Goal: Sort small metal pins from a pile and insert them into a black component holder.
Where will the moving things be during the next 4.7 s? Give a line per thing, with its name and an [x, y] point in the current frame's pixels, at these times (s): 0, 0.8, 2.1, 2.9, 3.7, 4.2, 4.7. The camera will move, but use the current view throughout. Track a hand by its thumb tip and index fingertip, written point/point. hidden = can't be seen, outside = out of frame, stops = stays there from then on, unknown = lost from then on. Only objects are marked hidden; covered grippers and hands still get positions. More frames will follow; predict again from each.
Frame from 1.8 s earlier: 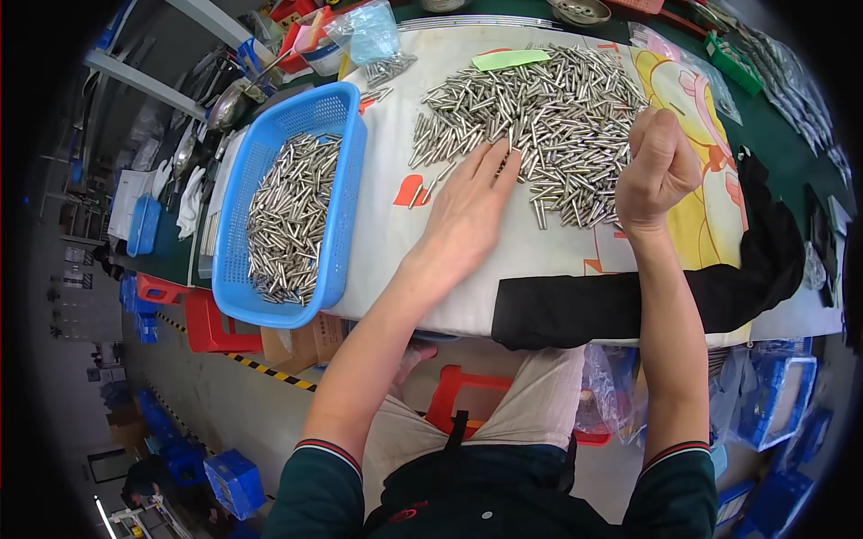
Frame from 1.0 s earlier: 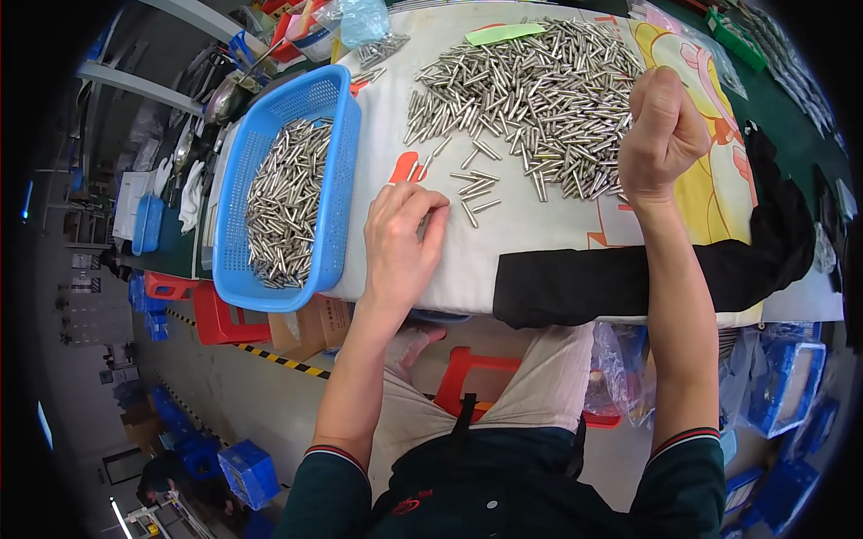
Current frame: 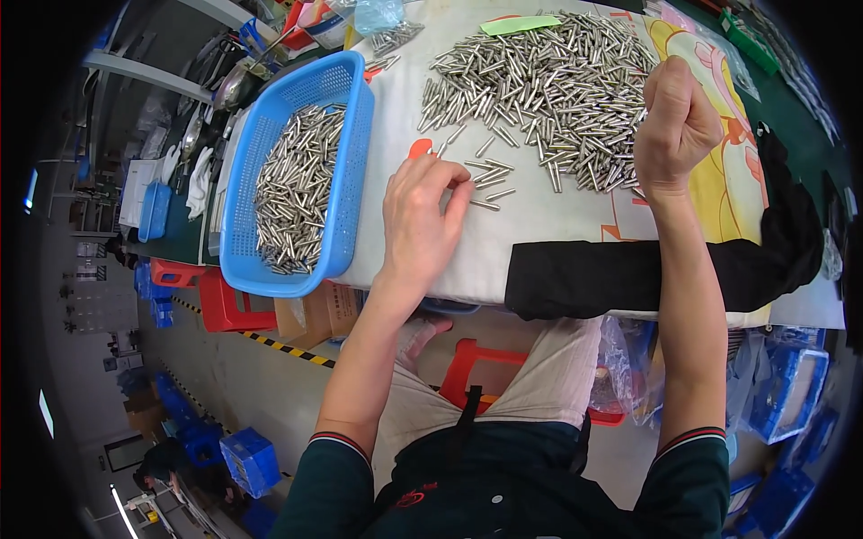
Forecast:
flat metal blade tool: hidden hidden hidden hidden [578, 264] [556, 261] [555, 259]
small silver metal pin: hidden hidden [483, 161] [488, 165] [532, 254] stops
left hand: [463, 192]/[462, 184] [474, 181]/[480, 174] [462, 167]/[466, 160] [473, 168]/[472, 166] [513, 256]/[510, 251] stops
right hand: [669, 63]/[656, 107] [666, 60]/[652, 101] [663, 60]/[654, 101] [658, 58]/[654, 103] [669, 192]/[637, 266] [618, 179]/[601, 247] [624, 179]/[604, 246]

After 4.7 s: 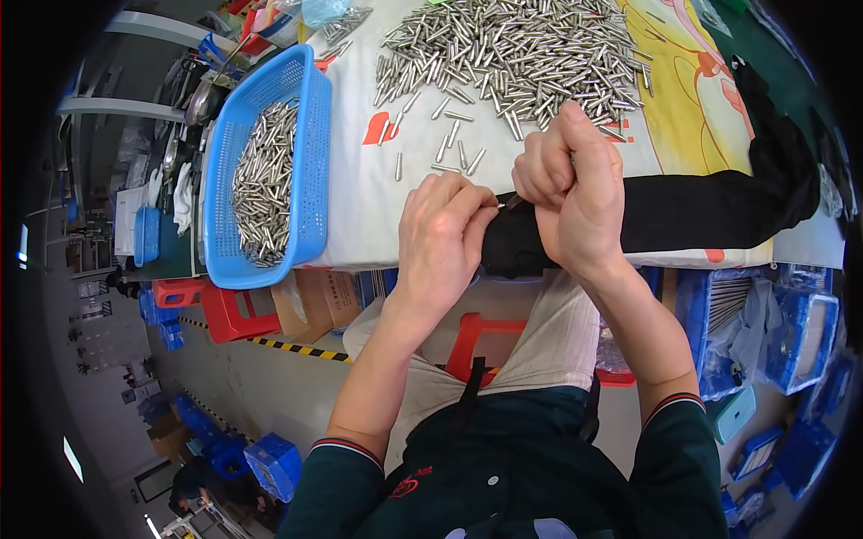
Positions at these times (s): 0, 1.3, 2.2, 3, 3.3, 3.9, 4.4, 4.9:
small silver metal pin: [499, 205] [502, 206] [427, 188] hidden hidden [387, 157] stops
small silver metal pin: hidden hidden hidden hidden [466, 147] [505, 214] stops
left hand: [484, 211]/[483, 207] [488, 211]/[490, 202] [419, 195]/[417, 192] [444, 170]/[450, 159] [456, 150]/[461, 145] [489, 220]/[488, 215] stops

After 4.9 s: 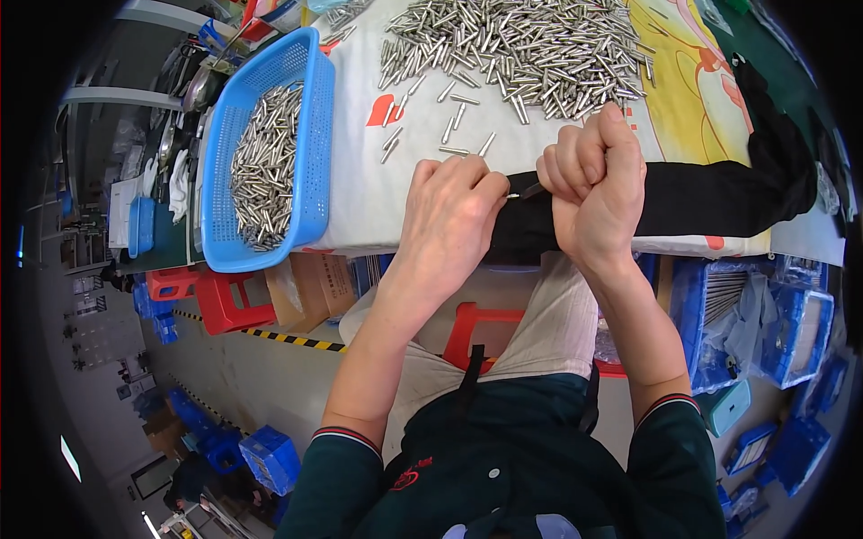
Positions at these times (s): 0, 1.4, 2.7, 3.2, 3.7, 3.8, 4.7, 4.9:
small silver metal pin: [511, 197] [510, 195] [441, 186] [453, 181] hidden hidden hidden hidden
left hand: [492, 200]/[495, 195] [489, 200]/[492, 195] [429, 184]/[426, 185] [438, 184]/[431, 182] [437, 128]/[431, 121] [448, 123]/[441, 115] [445, 115]/[443, 114] [453, 95]/[445, 98]

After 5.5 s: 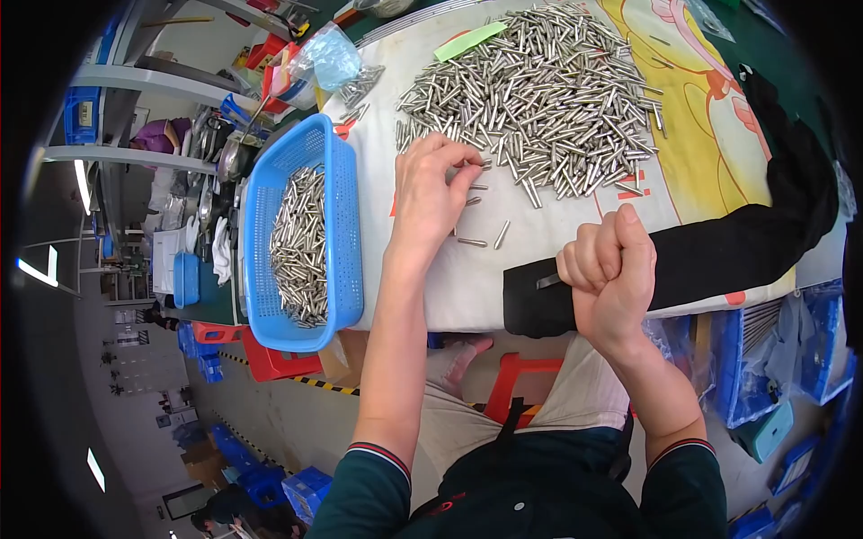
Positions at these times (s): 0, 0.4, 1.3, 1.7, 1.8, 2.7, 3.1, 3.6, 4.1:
small silver metal pin: [483, 166] [486, 168] [532, 276] [532, 275] [532, 275] [531, 276] [489, 253] [481, 243] hidden
left hand: [470, 171]/[469, 165] [470, 172]/[469, 169] [509, 281]/[512, 276] [510, 282]/[513, 274] [510, 281]/[514, 273] [513, 279]/[515, 276] [477, 266]/[478, 261] [465, 254]/[465, 250] [523, 199]/[501, 205]

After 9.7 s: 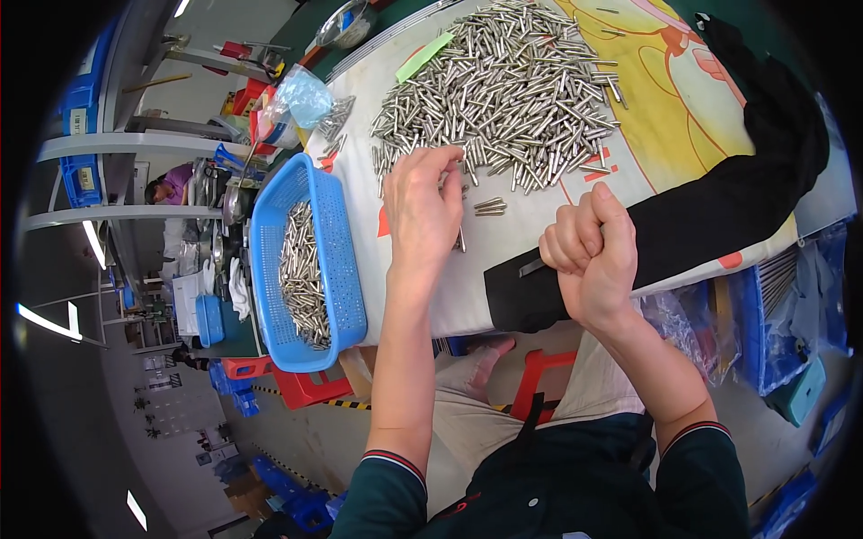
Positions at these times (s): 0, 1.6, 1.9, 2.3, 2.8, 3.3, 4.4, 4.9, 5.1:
small silver metal pin: hidden hidden hidden hidden [482, 162] [509, 272] hidden [514, 273] [516, 273]
left hand: [459, 173]/[452, 169] [462, 174]/[465, 164] [465, 174]/[468, 169] [467, 172]/[471, 167] [470, 167]/[467, 163] [491, 282]/[491, 273] unknown

